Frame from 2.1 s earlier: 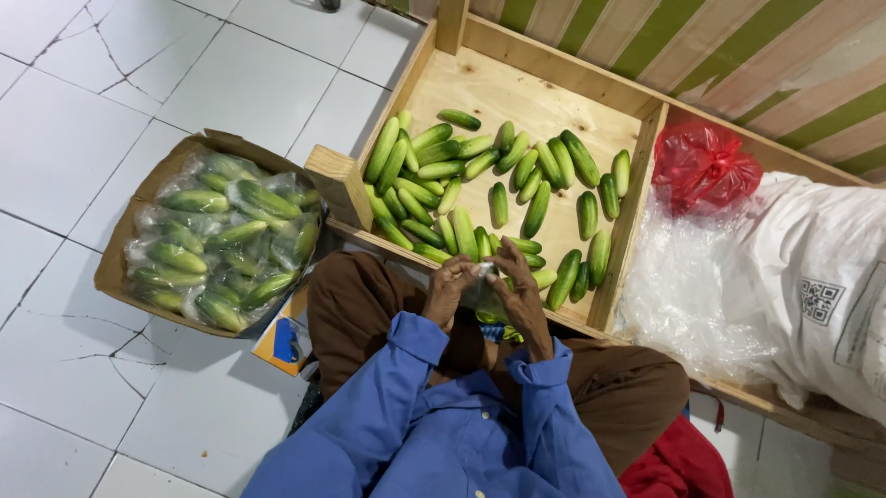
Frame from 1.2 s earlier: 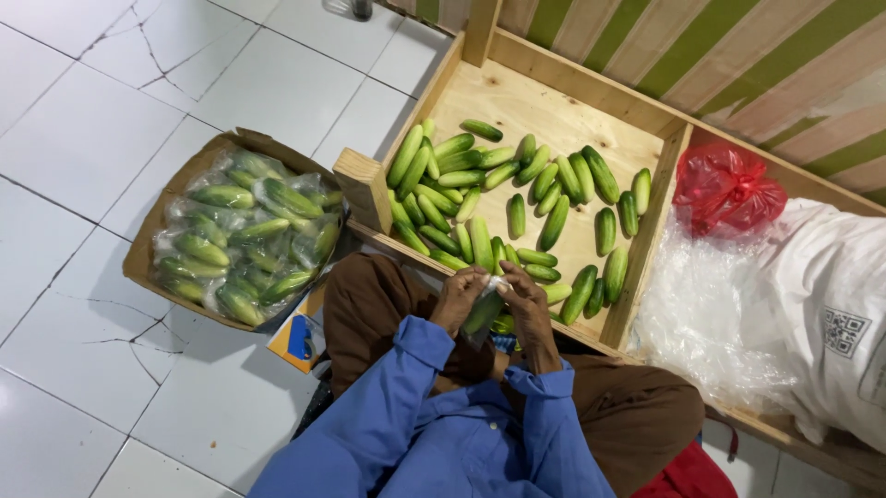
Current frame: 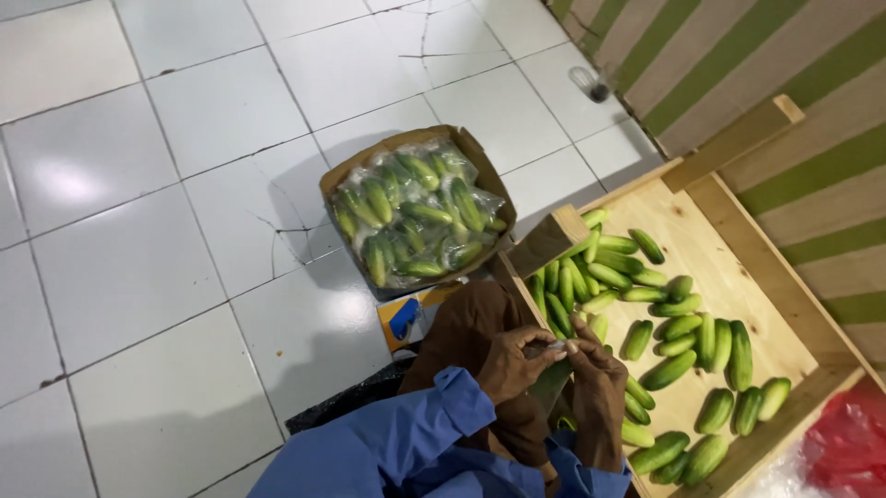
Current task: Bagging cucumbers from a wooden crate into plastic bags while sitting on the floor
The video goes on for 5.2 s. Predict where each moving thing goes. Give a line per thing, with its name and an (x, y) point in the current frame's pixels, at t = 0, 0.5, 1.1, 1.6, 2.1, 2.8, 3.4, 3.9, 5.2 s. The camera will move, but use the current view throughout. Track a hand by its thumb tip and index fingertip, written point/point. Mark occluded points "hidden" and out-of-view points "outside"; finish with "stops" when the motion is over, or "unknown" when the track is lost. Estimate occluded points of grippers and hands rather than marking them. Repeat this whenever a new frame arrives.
cucumber in knotted clear bag: (551, 379) (485, 331) (397, 234) (358, 208) (357, 207) (351, 207) (347, 213) stops
left hand: (564, 352)/(556, 345) (473, 294)/(467, 296) (374, 206)/(370, 212) (324, 188)/(326, 195) (328, 183)/(322, 186) (346, 192)/(328, 185) (450, 262)/(455, 247) (615, 382)/(626, 380) (623, 394)/(641, 361)
right hand: (570, 346)/(569, 344) (493, 292)/(487, 275) (404, 257)/(416, 246) (364, 260)/(382, 226) (364, 261)/(373, 244) (393, 278)/(402, 259) (531, 318)/(528, 307) (616, 395)/(620, 387) (631, 365)/(655, 347)

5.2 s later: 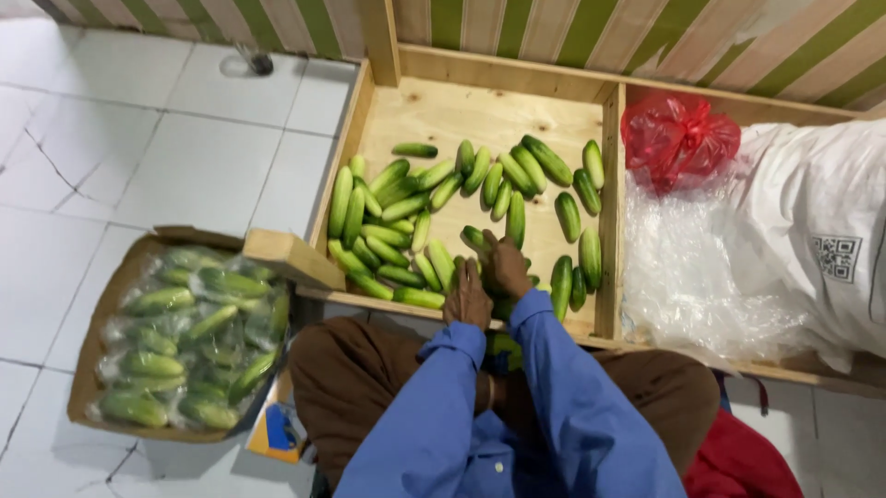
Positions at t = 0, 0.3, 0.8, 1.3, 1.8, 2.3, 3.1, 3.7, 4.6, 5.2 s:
pale-tipped green cucumber: hidden hidden hidden hidden (488, 273) (469, 311) (496, 348) (504, 354) (504, 338) (517, 310)
yellow-green cloth: (504, 353) (504, 353) (504, 353) (489, 355) (487, 354) (524, 361) (496, 396) (501, 393) (521, 364) (533, 388)
short green cucumber: (476, 241) (497, 249) (507, 273) stops
left hand: (483, 297)/(471, 260) (486, 288)/(489, 254) (499, 297)/(506, 280) (497, 297)/(490, 275) (492, 288)/(481, 265) (455, 308)/(474, 307) (478, 355)/(493, 336) (482, 355)/(496, 349) (504, 352)/(503, 328) (524, 295)/(525, 302)
right hand: (482, 259)/(484, 228) (502, 265)/(507, 252) (515, 298)/(518, 282) (502, 369)/(497, 347) (495, 365)/(496, 346) (533, 363)/(540, 348) (515, 411)/(513, 390) (518, 407)/(516, 387) (522, 364)/(499, 373) (536, 371)/(539, 363)

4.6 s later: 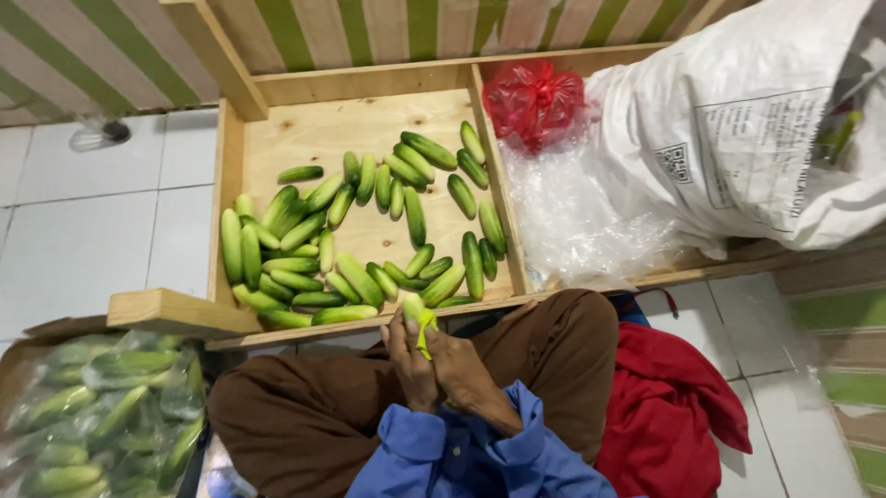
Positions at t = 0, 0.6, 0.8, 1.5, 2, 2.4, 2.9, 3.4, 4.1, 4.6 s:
pale-tipped green cucumber: (413, 315) (426, 287) (478, 258) (529, 248) (498, 238) (433, 252) (414, 272) (412, 270) (452, 294) (425, 328)
yellow-green cloth: (426, 332) (462, 353) (438, 344) stops
small clear plastic bag: hidden hidden hidden (599, 215) (529, 222) (467, 251) (398, 236) (386, 241) (391, 288) (366, 305)
left hand: (409, 327)/(407, 306) (421, 270)/(426, 277) (485, 246)/(477, 251) (541, 236)/(534, 241) (497, 227)/(500, 227) (428, 237)/(430, 229) (413, 267)/(404, 248) (391, 283)/(383, 250) (390, 330)/(388, 316) (380, 330)/(380, 325)
right hand: (427, 331)/(414, 348) (457, 338)/(459, 330) (538, 254)/(537, 240) (588, 227)/(589, 217) (568, 235)/(564, 234) (509, 278)/(512, 259) (404, 272)/(415, 251) (415, 255)/(401, 245) (426, 296)/(439, 293) (396, 335)/(406, 318)

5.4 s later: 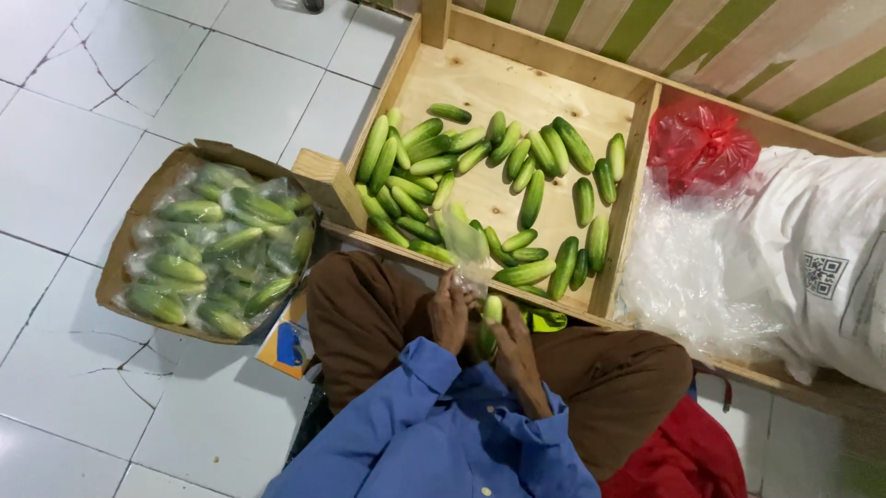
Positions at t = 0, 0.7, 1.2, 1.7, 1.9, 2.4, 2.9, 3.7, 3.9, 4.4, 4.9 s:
pale-tipped green cucumber: (490, 324) (492, 309) (479, 299) (476, 300) (461, 273) (484, 278) (491, 283) (499, 282) (499, 279) (498, 283) (492, 295)
small clear plastic bag: (465, 252) (450, 263) (449, 266) (455, 273) (462, 277) (485, 270) (491, 275) (500, 275) (500, 274) (501, 278) (500, 287)
left hand: (457, 283)/(459, 269) (482, 305)/(470, 293) (461, 297)/(469, 277) (465, 301)/(468, 286) (467, 298)/(472, 285) (467, 263)/(475, 247) (475, 263)/(483, 270) (491, 270)/(486, 266) (493, 267)/(487, 257) (506, 261)/(500, 260) (515, 289)/(507, 266)
right hand: (489, 316)/(490, 296) (482, 318)/(502, 291) (480, 305)/(491, 300) (489, 308)/(493, 299) (503, 299)/(503, 289) (511, 271)/(504, 263) (518, 275)/(512, 265) (517, 268)/(519, 263) (515, 263)/(516, 260) (512, 278)/(523, 249) (518, 276)/(522, 269)

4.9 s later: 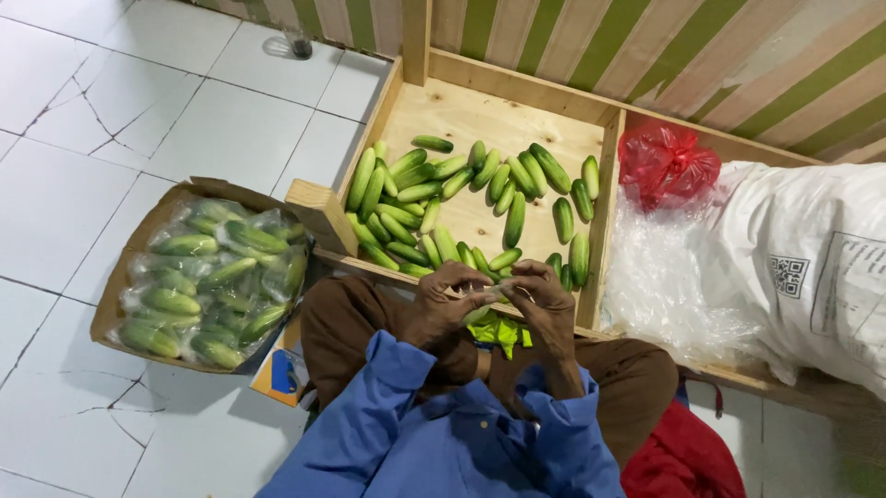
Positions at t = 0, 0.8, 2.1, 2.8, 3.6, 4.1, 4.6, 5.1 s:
pale-tipped green cucumber: (480, 307) hidden (480, 320) (481, 288) (476, 285) (473, 272) (475, 310) (474, 310)
small clear plastic bag: (487, 299) (507, 284) (485, 311) (483, 284) (479, 295) (476, 278) (474, 299) (472, 300)
left hand: (502, 300)/(493, 278) (504, 286)/(508, 276) (502, 287)/(500, 294) (494, 275)/(498, 257) (484, 303)/(489, 313) (483, 293)/(480, 284) (468, 289)/(472, 280) (474, 290)/(473, 281)
right hand: (504, 288)/(508, 281) (509, 283)/(520, 268) (516, 293)/(511, 267) (497, 269)/(501, 260) (495, 335)/(496, 332) (487, 312)/(488, 308) (483, 299)/(473, 290) (476, 280)/(480, 274)

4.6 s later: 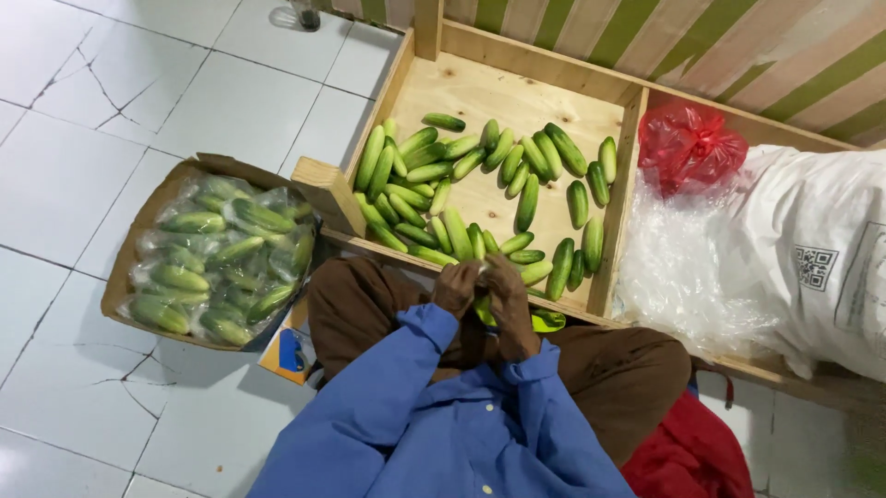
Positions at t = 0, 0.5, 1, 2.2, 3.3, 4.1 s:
pale-tipped green cucumber: (482, 293) (481, 294) (477, 289) (465, 276) (427, 291) (268, 259)
small clear plastic bag: (482, 282) (479, 283) (477, 281) (466, 270) (425, 285) (268, 259)
left hand: (475, 272)/(480, 263) (482, 273)/(481, 264) (478, 269)/(472, 263) (459, 249)/(465, 253) (429, 275)/(421, 269) (244, 251)/(250, 252)
right hand: (491, 283)/(481, 273) (484, 263)/(488, 257) (481, 274)/(482, 265) (475, 261)/(474, 254) (419, 264)/(425, 274) (263, 281)/(270, 227)

